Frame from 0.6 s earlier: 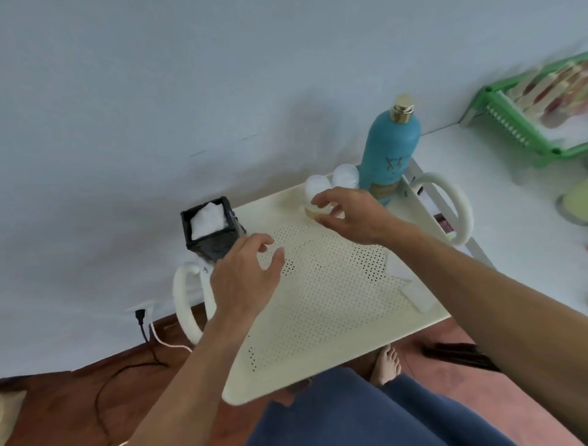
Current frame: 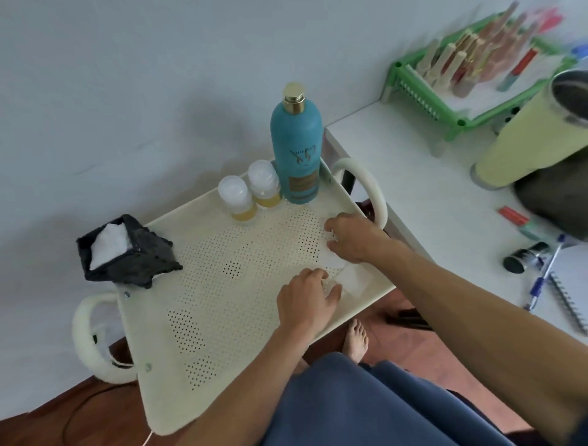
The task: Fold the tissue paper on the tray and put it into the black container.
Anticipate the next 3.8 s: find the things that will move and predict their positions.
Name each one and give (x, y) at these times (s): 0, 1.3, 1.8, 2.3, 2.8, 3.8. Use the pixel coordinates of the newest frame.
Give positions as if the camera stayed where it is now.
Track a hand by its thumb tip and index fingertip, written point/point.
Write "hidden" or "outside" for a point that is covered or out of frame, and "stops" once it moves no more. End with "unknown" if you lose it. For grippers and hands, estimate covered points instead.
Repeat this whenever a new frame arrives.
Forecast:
white tissue sheet: (334, 257) (201, 236) (98, 248) (109, 239) hidden hidden
white tissue sheet: (354, 279) (227, 292) (131, 305) (62, 266) (104, 245) (110, 240)
left hand: (340, 282)/(326, 271) (211, 292)/(208, 288) (99, 311)/(109, 305) (34, 274)/(43, 268) (92, 239)/(95, 236) (108, 237)/(104, 233)
right hand: (330, 240)/(328, 229) (210, 225)/(205, 225) (96, 230)/(88, 235) (110, 225)/(104, 219) (128, 255)/(119, 211) (127, 255)/(116, 211)

